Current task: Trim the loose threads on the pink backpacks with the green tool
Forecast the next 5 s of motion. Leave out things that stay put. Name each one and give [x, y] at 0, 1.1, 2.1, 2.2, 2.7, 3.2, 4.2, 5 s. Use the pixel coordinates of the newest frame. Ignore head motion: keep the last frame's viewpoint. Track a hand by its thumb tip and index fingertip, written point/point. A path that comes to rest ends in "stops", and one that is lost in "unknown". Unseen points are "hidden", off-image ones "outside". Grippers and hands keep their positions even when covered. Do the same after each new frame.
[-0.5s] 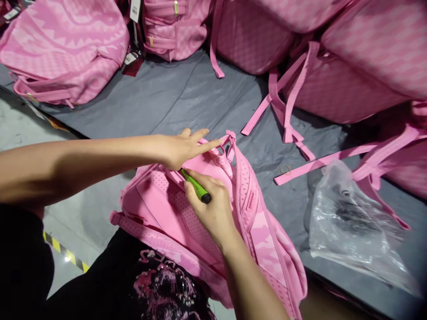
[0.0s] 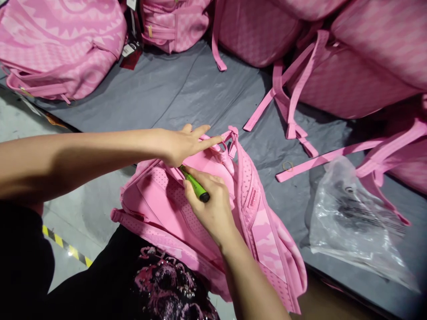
pink backpack: [210, 220] [193, 214] [192, 207] [192, 208] [204, 228] [223, 246] [223, 246] [191, 236]
green thread trimming tool: [196, 185] [186, 183] hidden hidden hidden hidden outside [206, 191]
clear plastic bag of tags: [354, 222] [354, 222] [355, 213] [351, 216] [354, 226] [325, 188] [325, 193] [325, 193]
small black tag: hidden hidden hidden hidden hidden [305, 225] [364, 292] [194, 185]
left hand: [174, 158]/[224, 138] [176, 156]/[219, 136] [173, 153]/[215, 133] [174, 151]/[216, 132] [233, 160]/[255, 142] [307, 195]/[306, 179] [321, 288]/[350, 312] [173, 187]/[169, 160]
right hand: [188, 183]/[184, 170] [180, 180]/[174, 170] [349, 212]/[364, 209] [344, 218]/[351, 213] [318, 239]/[311, 221] [310, 239]/[295, 224] [375, 306]/[334, 278] [207, 190]/[198, 187]

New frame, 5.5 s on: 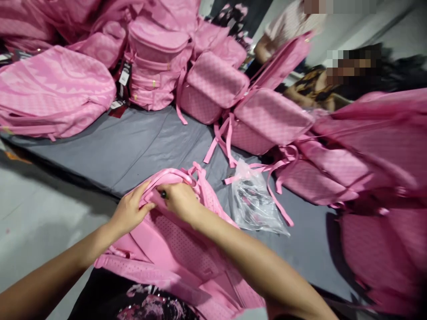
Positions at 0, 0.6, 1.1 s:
pink backpack: [177, 244] [179, 242] outside
green thread trimming tool: [163, 193] [240, 226] outside
right hand: [158, 195]/[159, 194] [214, 226]/[205, 221] outside/[329, 265]

